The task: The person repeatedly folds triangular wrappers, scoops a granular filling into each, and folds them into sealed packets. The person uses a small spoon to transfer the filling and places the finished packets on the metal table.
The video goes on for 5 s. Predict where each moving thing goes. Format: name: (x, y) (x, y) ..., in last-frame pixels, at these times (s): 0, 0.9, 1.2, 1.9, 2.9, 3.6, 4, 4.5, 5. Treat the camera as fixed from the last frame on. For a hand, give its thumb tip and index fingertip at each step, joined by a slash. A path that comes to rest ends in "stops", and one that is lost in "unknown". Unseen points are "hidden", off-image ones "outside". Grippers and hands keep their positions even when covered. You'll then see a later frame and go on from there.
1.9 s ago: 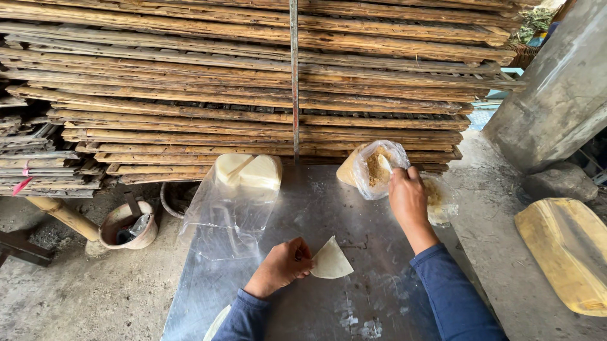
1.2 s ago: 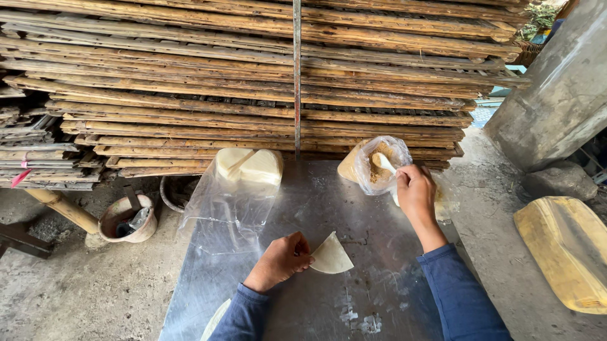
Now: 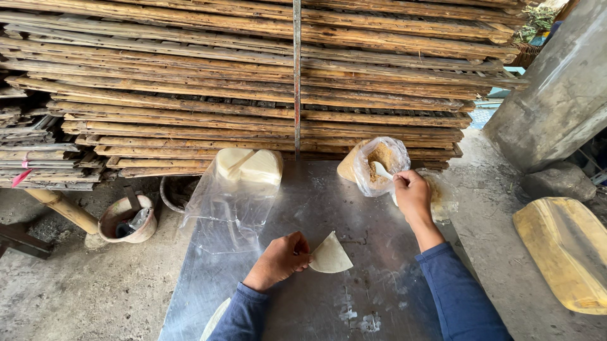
white plastic spoon: (383, 171) (353, 230) (343, 251) (334, 256) (345, 244) (376, 169) stops
left hand: (311, 257)/(305, 254) (307, 256)/(303, 251) (309, 255)/(304, 250) (309, 255)/(305, 249) (311, 254)/(307, 248) (317, 248)/(314, 241) (320, 250)/(320, 241) (322, 255)/(321, 244) (322, 255)/(321, 249)
right hand: (395, 177)/(395, 176) (380, 237)/(375, 234) (370, 254)/(367, 252) (366, 273)/(357, 260) (372, 258)/(373, 250) (364, 231)/(360, 221) (349, 264)/(348, 260) (350, 266)/(347, 259) (346, 259)/(342, 253)

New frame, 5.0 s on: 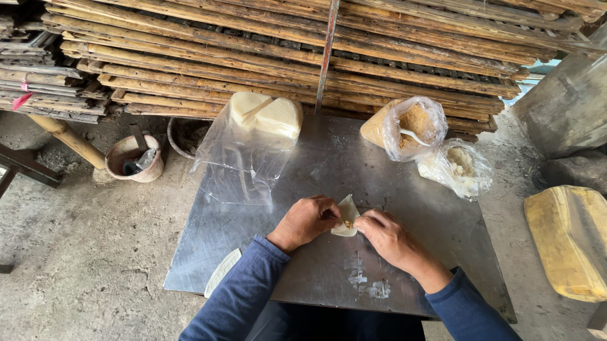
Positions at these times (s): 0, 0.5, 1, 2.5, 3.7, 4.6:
triangular pastry wrapper: (346, 219) (345, 218) (344, 217) (347, 211) (347, 209) (345, 207)
left hand: (337, 223)/(336, 217) (338, 224)/(337, 215) (337, 224)/(340, 216) (339, 216)/(341, 210) (341, 218)/(338, 211) (339, 209)/(337, 204)
right hand: (362, 230)/(358, 223) (353, 230)/(351, 220) (353, 233)/(348, 226) (356, 220)/(353, 215) (348, 219)/(348, 216) (345, 218)/(347, 213)

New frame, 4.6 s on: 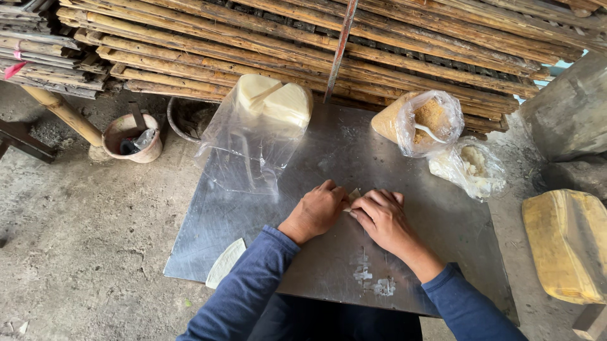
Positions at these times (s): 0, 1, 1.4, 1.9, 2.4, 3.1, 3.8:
triangular pastry wrapper: (352, 202) (352, 201) (352, 201) (352, 197) (351, 185) (355, 186) (363, 182)
left hand: (346, 204)/(343, 198) (347, 199)/(343, 194) (347, 203)/(344, 197) (346, 193)/(345, 189) (343, 187)/(348, 176) (348, 185)/(347, 179) (356, 183)/(355, 177)
right hand: (352, 213)/(355, 209) (355, 208)/(356, 199) (355, 206)/(356, 202) (355, 203)/(354, 194) (348, 200)/(357, 170) (359, 190)/(359, 181) (364, 191)/(367, 173)

